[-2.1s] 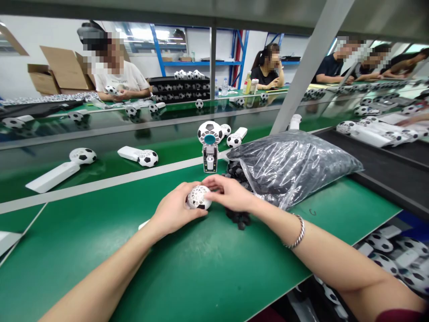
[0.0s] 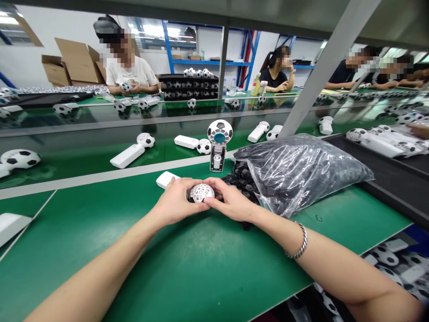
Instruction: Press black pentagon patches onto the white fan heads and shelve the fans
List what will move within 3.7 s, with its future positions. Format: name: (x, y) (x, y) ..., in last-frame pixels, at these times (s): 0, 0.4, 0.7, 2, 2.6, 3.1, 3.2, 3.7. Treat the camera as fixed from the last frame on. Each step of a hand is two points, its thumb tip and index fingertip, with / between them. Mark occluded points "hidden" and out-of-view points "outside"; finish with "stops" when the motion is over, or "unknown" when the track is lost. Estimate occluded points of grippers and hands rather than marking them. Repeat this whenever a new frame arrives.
black pentagon patch: hidden hidden hidden (210, 199) (207, 196) (201, 205) (200, 207) hidden
left hand: (209, 205)/(207, 186) (208, 207)/(206, 186) (206, 211)/(200, 185) (196, 217)/(204, 191) (198, 218)/(204, 190) (205, 210)/(205, 194) (205, 210)/(205, 194) (209, 219)/(203, 195)
right hand: (206, 201)/(203, 184) (203, 204)/(204, 188) (218, 188)/(217, 188) (215, 198)/(209, 196) (212, 198)/(209, 198) (203, 206)/(207, 205) (200, 208)/(207, 204) (223, 200)/(220, 201)

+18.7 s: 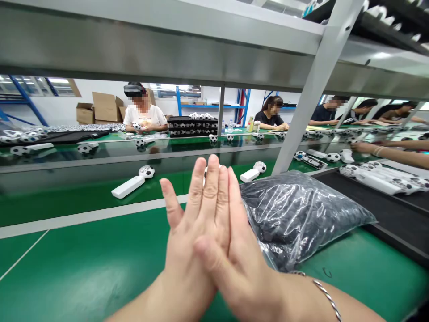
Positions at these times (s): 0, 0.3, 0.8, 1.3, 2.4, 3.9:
right hand: (187, 261)/(218, 185) (163, 291)/(179, 211) (184, 269)/(174, 241) (212, 238)/(196, 234) (227, 240)/(199, 236) unknown

